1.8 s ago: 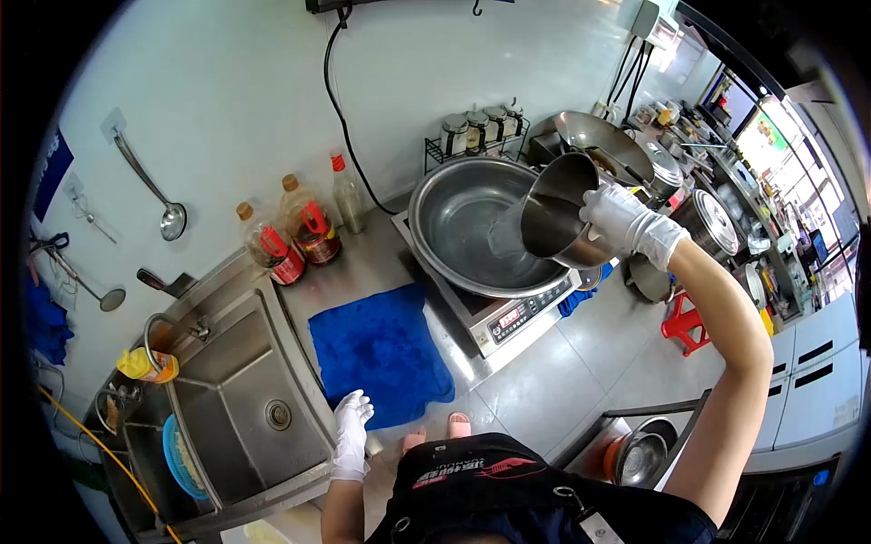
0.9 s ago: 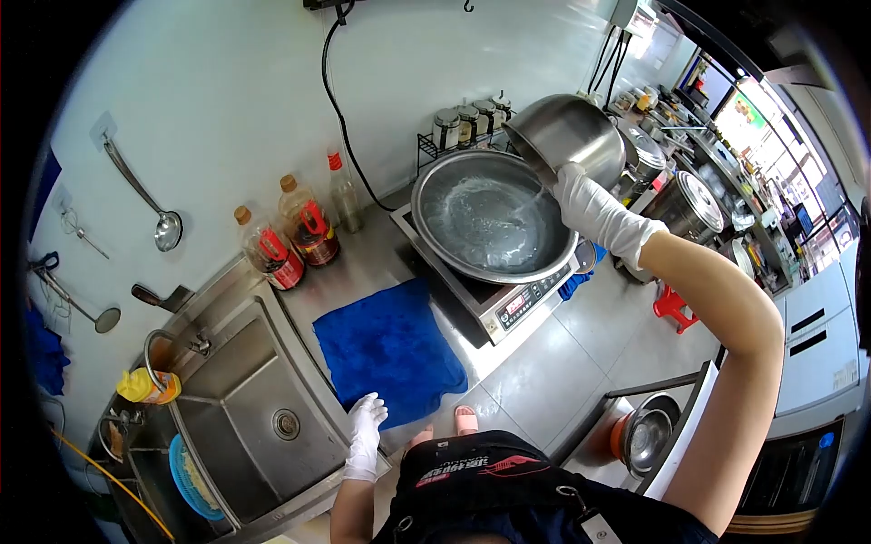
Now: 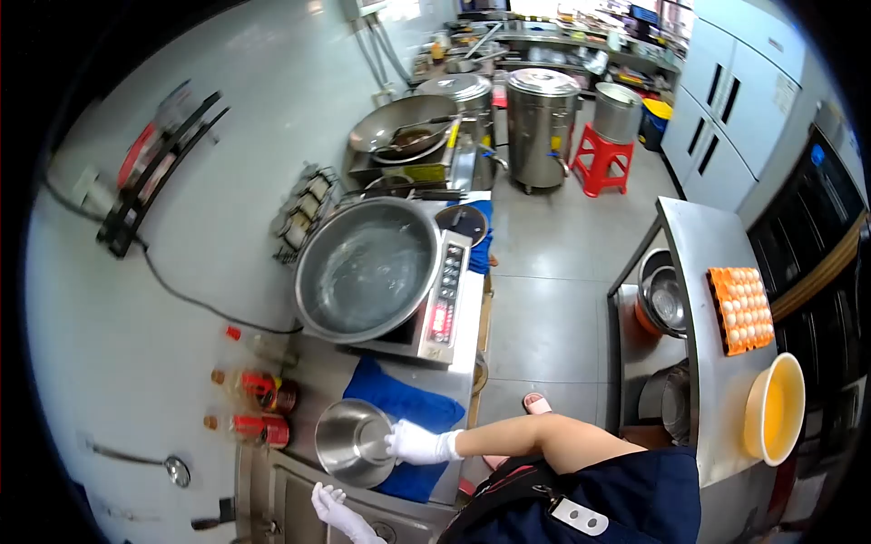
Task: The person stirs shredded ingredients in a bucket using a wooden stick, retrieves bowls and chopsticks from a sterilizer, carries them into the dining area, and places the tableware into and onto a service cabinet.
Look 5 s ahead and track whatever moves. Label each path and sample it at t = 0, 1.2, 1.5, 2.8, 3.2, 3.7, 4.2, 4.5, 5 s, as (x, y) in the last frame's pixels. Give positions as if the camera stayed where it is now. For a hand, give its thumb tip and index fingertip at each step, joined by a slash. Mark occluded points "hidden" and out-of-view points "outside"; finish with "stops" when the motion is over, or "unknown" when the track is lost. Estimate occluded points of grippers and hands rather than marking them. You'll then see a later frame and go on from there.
round steel stockpot lid: (543, 83) (543, 83) (543, 83) (533, 59) (550, 31) (567, 47) (569, 49) (571, 54) (577, 55)
left hand: (319, 490)/(319, 482) (500, 174)/(502, 172) (491, 116)/(493, 116) (522, 110)/(522, 112) (528, 116)/(528, 118) (532, 117)/(533, 120) stops
right hand: (399, 457)/(400, 453) (562, 203)/(566, 203) (579, 127)/(583, 131) (537, 55)/(536, 55) (554, 26)/(550, 26) (584, 52)/(582, 54) stops

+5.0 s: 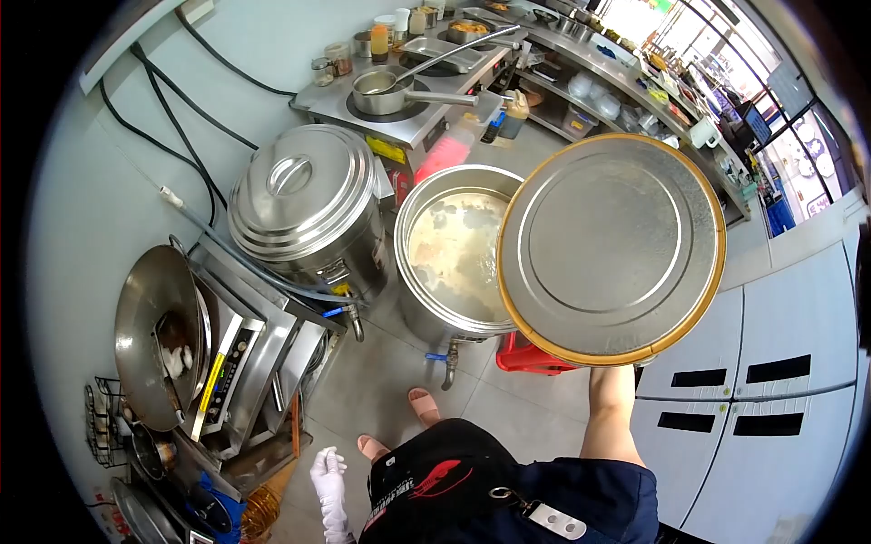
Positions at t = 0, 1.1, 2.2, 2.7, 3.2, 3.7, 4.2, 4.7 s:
round steel stockpot lid: (611, 249) (477, 229) (565, 275) (566, 277) (522, 249) (506, 253) (488, 268) (414, 342)
left hand: (330, 452)/(336, 450) (334, 457)/(339, 455) (340, 439)/(346, 438) (349, 439)/(354, 438) (350, 447)/(354, 447) (360, 466)/(364, 466) (346, 492)/(349, 490) (379, 540)/(381, 536)
right hand: (622, 260)/(613, 254) (484, 209)/(484, 203) (561, 263)/(564, 255) (567, 265)/(570, 259) (506, 235)/(510, 231) (499, 238)/(501, 232) (460, 235)/(470, 225) (377, 498)/(369, 494)

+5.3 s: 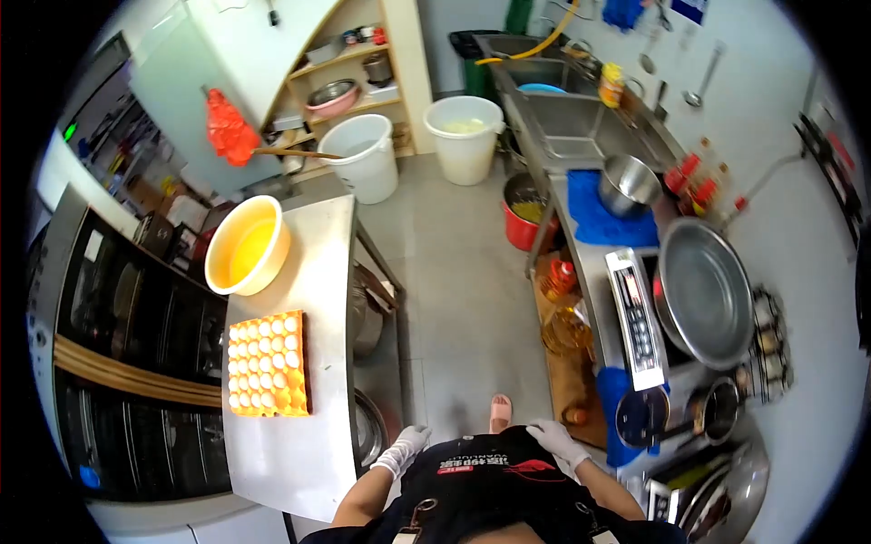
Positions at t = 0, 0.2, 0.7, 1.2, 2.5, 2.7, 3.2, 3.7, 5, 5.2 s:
large steel basin: hidden hidden hidden (503, 122) (494, 127) (472, 134) (448, 83) (537, 52) (566, 49) (565, 68)
left hand: (431, 430)/(425, 429) (405, 399)/(405, 400) (379, 285)/(381, 288) (388, 195)/(388, 200) (395, 196)/(396, 203) (394, 189)/(396, 196) (409, 116)/(408, 119) (499, 55)/(502, 51) (531, 56)/(542, 44) (524, 70)/(527, 80)
right hand: (528, 428)/(529, 426) (494, 358)/(496, 353) (456, 275)/(463, 279) (494, 172)/(489, 180) (495, 171)/(498, 173) (476, 180)/(479, 183) (468, 146)/(470, 145) (530, 109)/(529, 109) (603, 114)/(603, 114) (598, 120)/(604, 118)

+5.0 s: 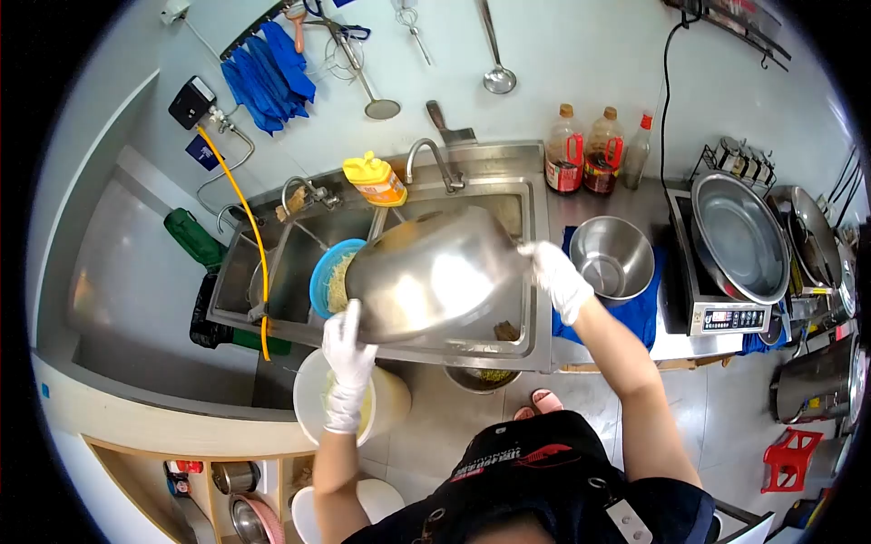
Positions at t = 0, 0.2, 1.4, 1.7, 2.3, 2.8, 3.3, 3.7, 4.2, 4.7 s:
large steel basin: (435, 275) (449, 289) (771, 224) (766, 232) (756, 232) (752, 231) stops
left hand: (367, 334)/(353, 303) (358, 337)/(372, 336) (714, 198)/(713, 207) (718, 213)/(714, 221) (705, 218)/(700, 227) (702, 215)/(696, 223) (700, 214)/(694, 224) (700, 214)/(695, 221) (645, 330)/(637, 327) (617, 331)/(613, 326)
right hand: (519, 252)/(513, 249) (530, 267)/(521, 253) (798, 260)/(794, 258) (793, 269)/(790, 267) (791, 265)/(791, 260) (791, 262)/(792, 259) (791, 262)/(791, 262) (792, 261)/(791, 263) (670, 326)/(670, 307) (621, 319)/(626, 321)

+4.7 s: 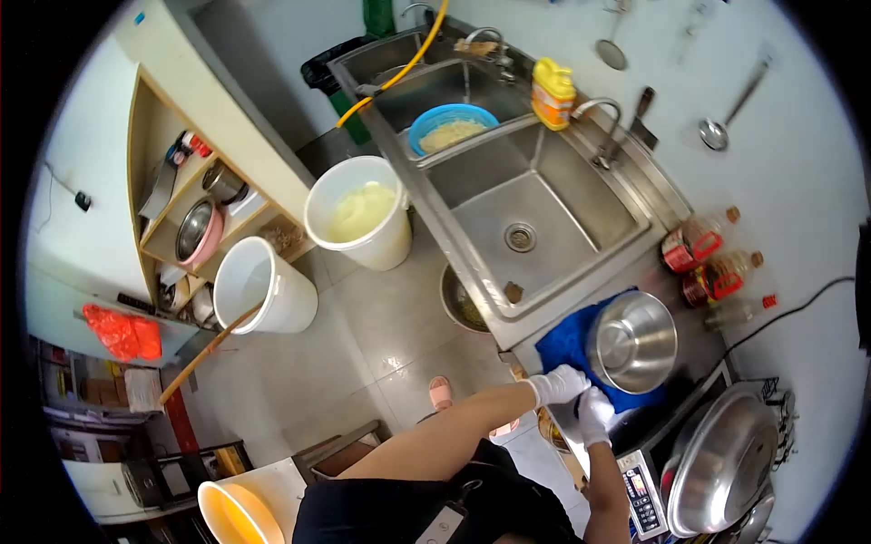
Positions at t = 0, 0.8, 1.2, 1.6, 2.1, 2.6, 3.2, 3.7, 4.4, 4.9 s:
long wooden stick: (208, 350) (208, 350) (202, 342) (214, 348) (154, 348) (182, 272) (223, 238) (212, 234) (283, 276) (286, 292)
left hand: (576, 392)/(578, 386) (239, 386)/(232, 384) (177, 383)/(162, 373) (177, 384)/(166, 374) (96, 381)/(94, 373) (85, 296)/(82, 301) (161, 190)/(166, 181) (126, 200)/(124, 197) (212, 299)/(209, 300) (219, 343)/(218, 346)
right hand: (588, 390)/(589, 396) (420, 348)/(428, 350) (322, 295)/(330, 294) (238, 308)/(244, 306) (179, 338)/(170, 319) (168, 257)/(166, 253) (270, 207)/(268, 204) (239, 213)/(240, 208) (281, 244)/(278, 248) (280, 245)/(277, 251)

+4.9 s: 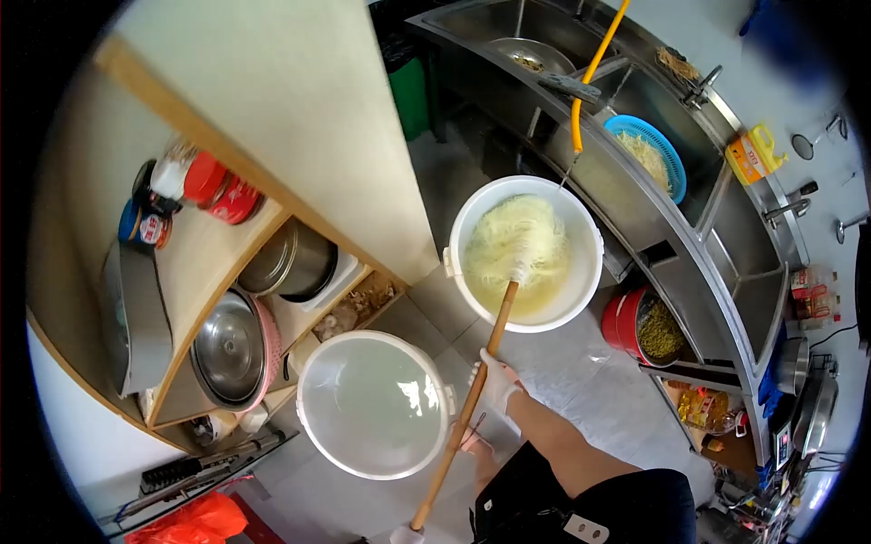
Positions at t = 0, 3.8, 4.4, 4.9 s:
long wooden stick: (468, 405) (433, 412) (461, 393) hidden
left hand: (424, 527)/(417, 527) outside (353, 532)/(347, 532) unknown
right hand: (477, 360)/(477, 371) (466, 328)/(463, 335) (466, 365)/(468, 372) unknown

